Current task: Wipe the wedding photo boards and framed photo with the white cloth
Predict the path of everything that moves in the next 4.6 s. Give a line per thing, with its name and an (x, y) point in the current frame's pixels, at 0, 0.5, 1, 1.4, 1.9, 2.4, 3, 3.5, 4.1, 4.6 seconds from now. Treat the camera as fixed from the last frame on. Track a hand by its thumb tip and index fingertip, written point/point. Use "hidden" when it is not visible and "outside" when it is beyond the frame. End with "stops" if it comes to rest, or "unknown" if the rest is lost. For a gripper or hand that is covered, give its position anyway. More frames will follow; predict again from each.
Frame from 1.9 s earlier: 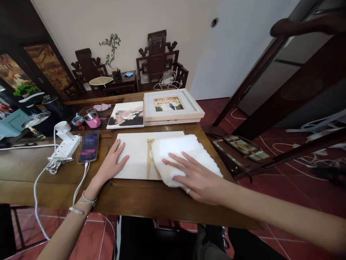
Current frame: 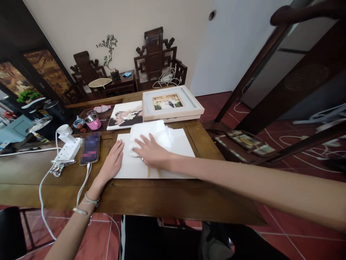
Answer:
white fluffy cloth: (151, 139) (148, 157) (139, 163) (146, 145) (138, 133) (180, 132) (177, 138) (185, 159) (177, 129) (189, 163)
left hand: (123, 152)/(126, 143) (123, 153)/(126, 143) (112, 147)/(118, 137) (122, 149)/(126, 143) (124, 151)/(126, 144) (124, 150)/(126, 144) (124, 150)/(127, 144) (124, 150)/(127, 144) stops
right hand: (143, 156)/(133, 149) (140, 176)/(129, 169) (134, 189)/(123, 187) (140, 162)/(133, 161) (125, 138)/(124, 140) (178, 149)/(170, 149) (173, 155)/(164, 153) (185, 186)/(172, 183) (170, 142)/(164, 139) (182, 187)/(166, 183)

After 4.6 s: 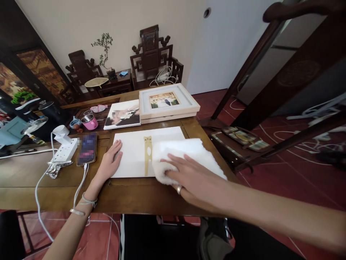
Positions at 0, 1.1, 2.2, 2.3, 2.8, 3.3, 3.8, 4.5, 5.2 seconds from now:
white fluffy cloth: (186, 161) (175, 135) (163, 141) (161, 149) (152, 143) (153, 163) (147, 138) (148, 172) (136, 149)
right hand: (179, 185)/(164, 182) (167, 150)/(162, 149) (153, 153)/(147, 149) (153, 172)/(144, 167) (146, 164)/(138, 158) (142, 193)/(134, 184) (138, 155)/(131, 149) (134, 203)/(127, 195) (128, 172)/(120, 168)

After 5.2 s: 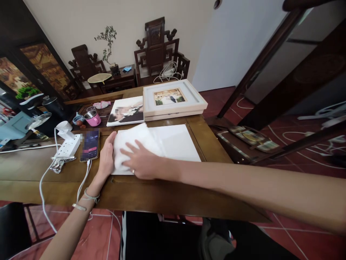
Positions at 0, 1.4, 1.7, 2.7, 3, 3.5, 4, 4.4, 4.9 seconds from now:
white fluffy cloth: (138, 147) (171, 127) (182, 142) (186, 156) (181, 131) (196, 152) (187, 132) (195, 155) (183, 134)
left hand: (109, 144)/(115, 133) (125, 150)/(126, 142) (124, 149)/(127, 142) unknown
right hand: (130, 169)/(123, 165) (161, 134)/(161, 136) (175, 163)/(171, 161) (181, 183)/(178, 182) (178, 146)/(174, 147) (192, 177)/(189, 180) (181, 145)/(181, 148) (191, 180)/(187, 183) (178, 151)/(175, 152)

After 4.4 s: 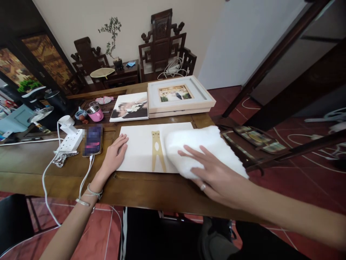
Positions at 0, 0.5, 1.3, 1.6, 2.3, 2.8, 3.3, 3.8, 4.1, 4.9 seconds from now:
white fluffy cloth: (202, 153) (189, 132) (192, 154) (182, 128) (186, 156) (175, 139) (165, 139) (167, 157) (162, 156) (156, 164)
right hand: (196, 178)/(191, 182) (184, 149)/(180, 150) (191, 181)/(185, 182) (178, 143)/(173, 144) (179, 185)/(171, 180) (166, 161)/(156, 155) (161, 163)/(150, 156) (157, 188)/(145, 177) (151, 184)/(140, 175) (144, 195)/(135, 186)

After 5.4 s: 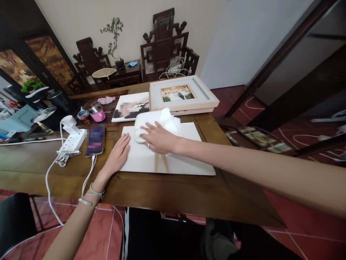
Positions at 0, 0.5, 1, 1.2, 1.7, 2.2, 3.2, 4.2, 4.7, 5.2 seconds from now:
white fluffy cloth: (157, 126) (158, 162) (157, 130) (141, 140) (154, 145) (140, 129) (166, 128) (192, 145) (191, 126) (202, 170)
left hand: (131, 145)/(133, 136) (128, 144)/(133, 136) (126, 140)/(129, 134) (112, 137)/(120, 128) (122, 140)/(129, 135) (124, 141)/(134, 140) stops
right hand: (146, 143)/(140, 137) (147, 192)/(138, 185) (144, 147)/(138, 140) (133, 161)/(126, 156) (151, 169)/(143, 165) (125, 135)/(126, 136) (149, 141)/(147, 139) (184, 166)/(179, 166) (181, 140)/(181, 142) (186, 201)/(182, 193)

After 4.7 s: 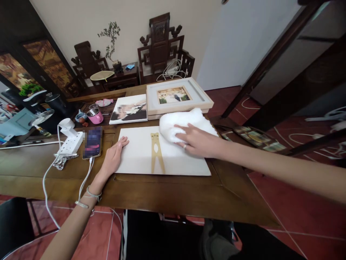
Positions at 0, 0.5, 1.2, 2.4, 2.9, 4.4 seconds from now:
white fluffy cloth: (187, 127) (197, 171) (203, 160) (193, 143) (189, 129) (167, 142)
right hand: (177, 142)/(177, 143) (182, 201)/(178, 194) (207, 184)/(180, 181) (202, 164)/(184, 164) (195, 147)/(180, 146) (172, 160)/(152, 158)

